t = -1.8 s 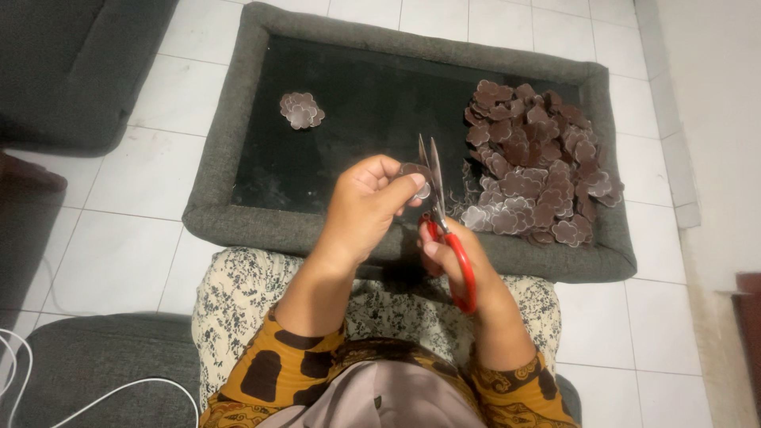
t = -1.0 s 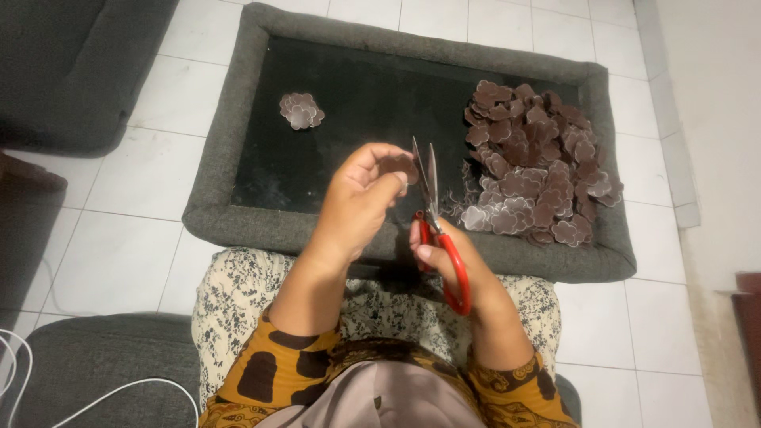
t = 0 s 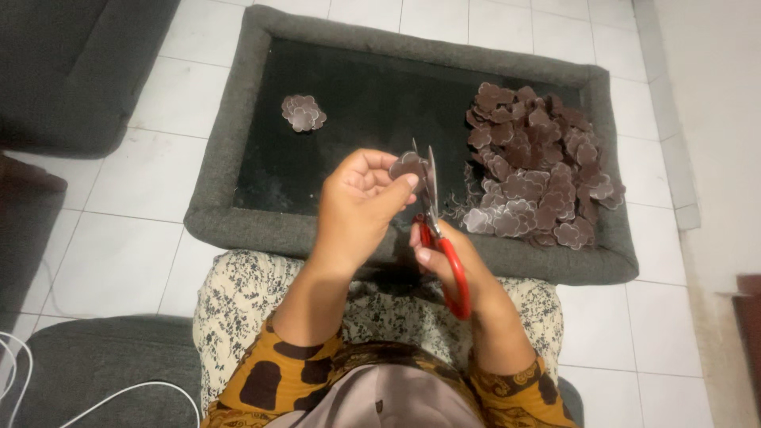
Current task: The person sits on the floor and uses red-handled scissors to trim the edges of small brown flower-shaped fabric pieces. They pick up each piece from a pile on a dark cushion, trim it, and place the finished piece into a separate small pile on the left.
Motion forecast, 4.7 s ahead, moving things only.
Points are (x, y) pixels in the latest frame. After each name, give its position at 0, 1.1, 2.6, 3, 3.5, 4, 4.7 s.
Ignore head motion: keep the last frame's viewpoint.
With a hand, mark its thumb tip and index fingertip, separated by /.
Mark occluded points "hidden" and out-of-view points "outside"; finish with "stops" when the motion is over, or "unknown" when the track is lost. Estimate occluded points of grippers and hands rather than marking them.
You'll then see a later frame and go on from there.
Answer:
left hand: (410, 180)/(403, 167) (415, 179)/(408, 168) (417, 178)/(408, 172) (419, 180)/(408, 173) (415, 182)/(406, 176) (419, 185)/(407, 179) (417, 188)/(405, 182)
right hand: (420, 255)/(414, 244) (417, 257)/(410, 241) (421, 249)/(415, 240) (425, 252)/(423, 246) stops

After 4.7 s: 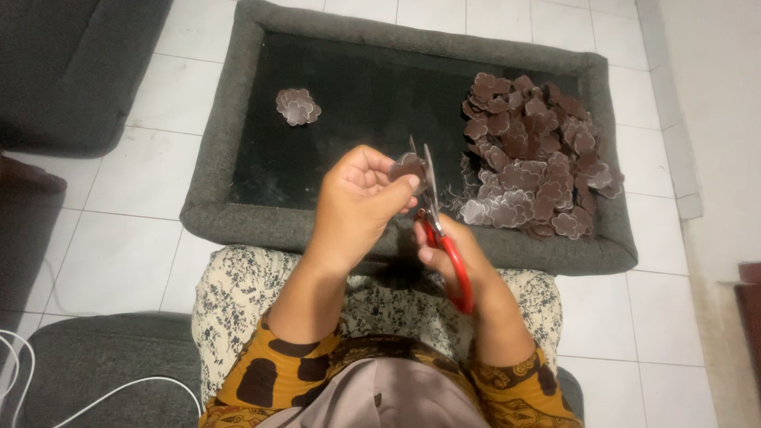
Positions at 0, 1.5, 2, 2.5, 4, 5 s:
left hand: (413, 180)/(401, 174) (405, 174)/(398, 168) (403, 172)/(399, 166) (406, 177)/(403, 172) (408, 183)/(405, 179) (416, 186)/(417, 180)
right hand: (421, 255)/(423, 243) (422, 256)/(422, 247) (422, 254)/(424, 249) (418, 255)/(417, 244) (420, 260)/(421, 246) (421, 260)/(408, 237)

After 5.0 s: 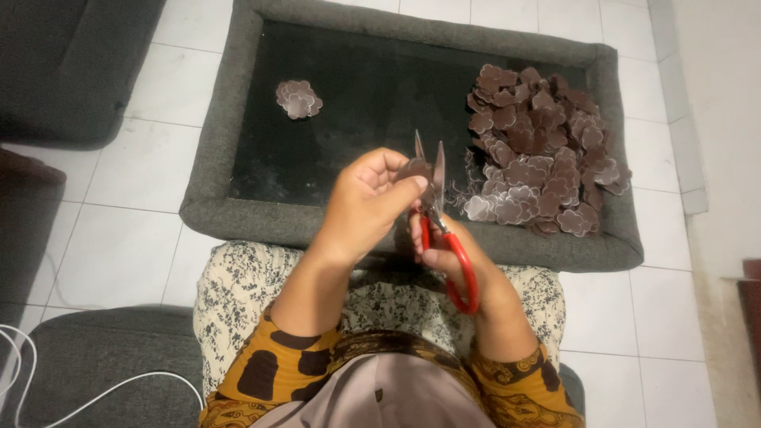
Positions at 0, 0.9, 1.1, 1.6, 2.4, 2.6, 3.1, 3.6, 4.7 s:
brown flower-shaped fabric piece: (415, 176) (421, 189) (427, 195) (430, 190) (430, 192) (429, 191) (419, 182) (414, 198) (420, 190)
left hand: (419, 182)/(420, 176) (428, 191)/(425, 186) (432, 192)/(430, 189) (432, 186)/(428, 183) (430, 187)/(428, 184) (429, 186)/(426, 183) (419, 179)/(424, 176) (412, 180)/(421, 195) (423, 177)/(422, 185)
right hand: (423, 257)/(410, 234) (426, 264)/(415, 232) (429, 259)/(416, 233) (428, 248)/(424, 226) (430, 256)/(425, 239) stops

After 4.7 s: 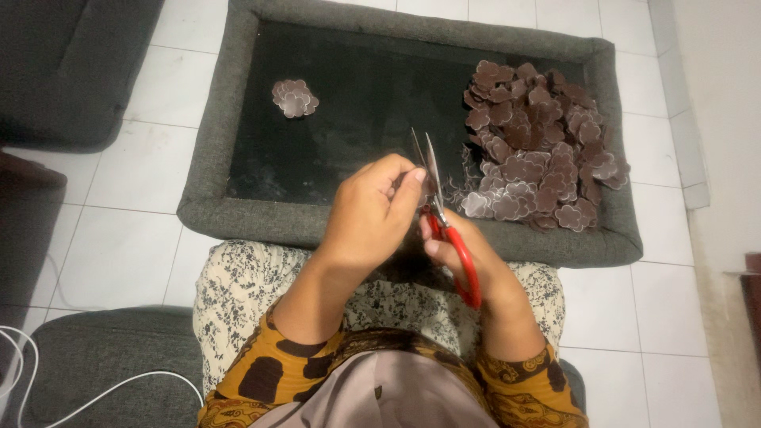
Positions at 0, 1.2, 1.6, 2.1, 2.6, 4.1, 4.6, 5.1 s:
brown flower-shaped fabric piece: (416, 187) (402, 166) stops
left hand: (419, 173)/(419, 182) (410, 173)/(410, 164) (408, 172)/(408, 168) (413, 174)/(412, 169) (413, 173)/(413, 171) (405, 178)/(401, 162) (401, 176)/(388, 143) (405, 176)/(388, 144)
right hand: (428, 248)/(426, 238) (417, 249)/(412, 235) (420, 248)/(411, 234) (422, 244)/(415, 235) (420, 241)/(413, 234) (424, 250)/(430, 248) (425, 249)/(430, 247) (424, 251)/(424, 243)

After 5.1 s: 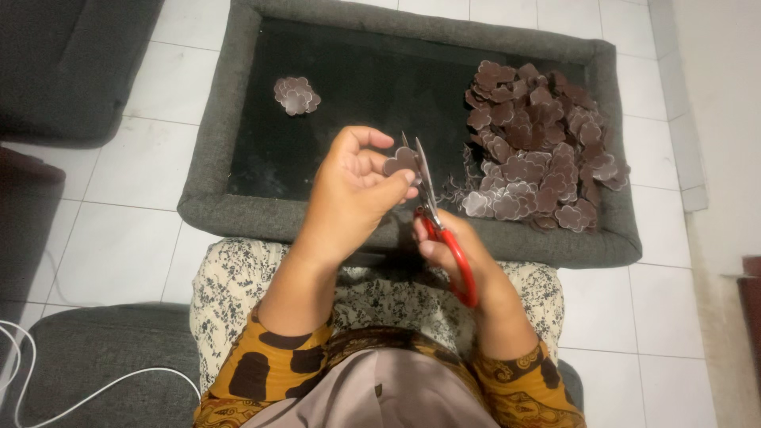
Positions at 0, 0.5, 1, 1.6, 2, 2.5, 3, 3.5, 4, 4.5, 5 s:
brown flower-shaped fabric piece: (403, 165) (407, 168) (408, 172) (415, 177) (414, 176) (415, 176) (424, 185) (421, 187) (421, 187) (414, 188) (407, 182)
left hand: (406, 174)/(390, 142) (407, 177)/(387, 145) (407, 180)/(390, 154) (416, 178)/(416, 175) (420, 181)/(417, 176) (422, 179)/(419, 174) (427, 187)/(427, 184) (422, 183)/(422, 178) (422, 179)/(424, 180) (414, 180)/(417, 177) (412, 180)/(417, 167)

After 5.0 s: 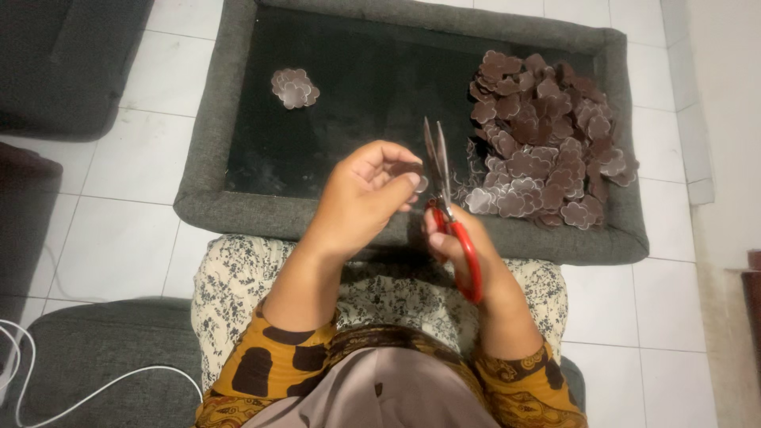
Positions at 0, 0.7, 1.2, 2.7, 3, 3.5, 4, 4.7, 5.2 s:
red-handled scissors: (447, 209) (436, 217) (436, 217) (436, 218) (434, 220) (436, 219) stops
brown flower-shaped fabric piece: (409, 180) (402, 175) (401, 176) (400, 174) (397, 172) (399, 171) (406, 163) stops
left hand: (414, 178)/(419, 163) (413, 174)/(406, 155) (412, 176)/(407, 158) (410, 172)/(407, 154) (411, 174)/(403, 153) (413, 173)/(401, 152) (413, 168)/(408, 148) (417, 173)/(419, 173) (412, 173)/(416, 174)
right hand: (430, 236)/(433, 235) (425, 251)/(418, 238) (424, 250)/(421, 240) (427, 250)/(425, 243) (420, 253)/(421, 245) (423, 246)/(425, 243) (422, 241)/(428, 240) (429, 243)/(432, 237) (427, 246)/(433, 243)

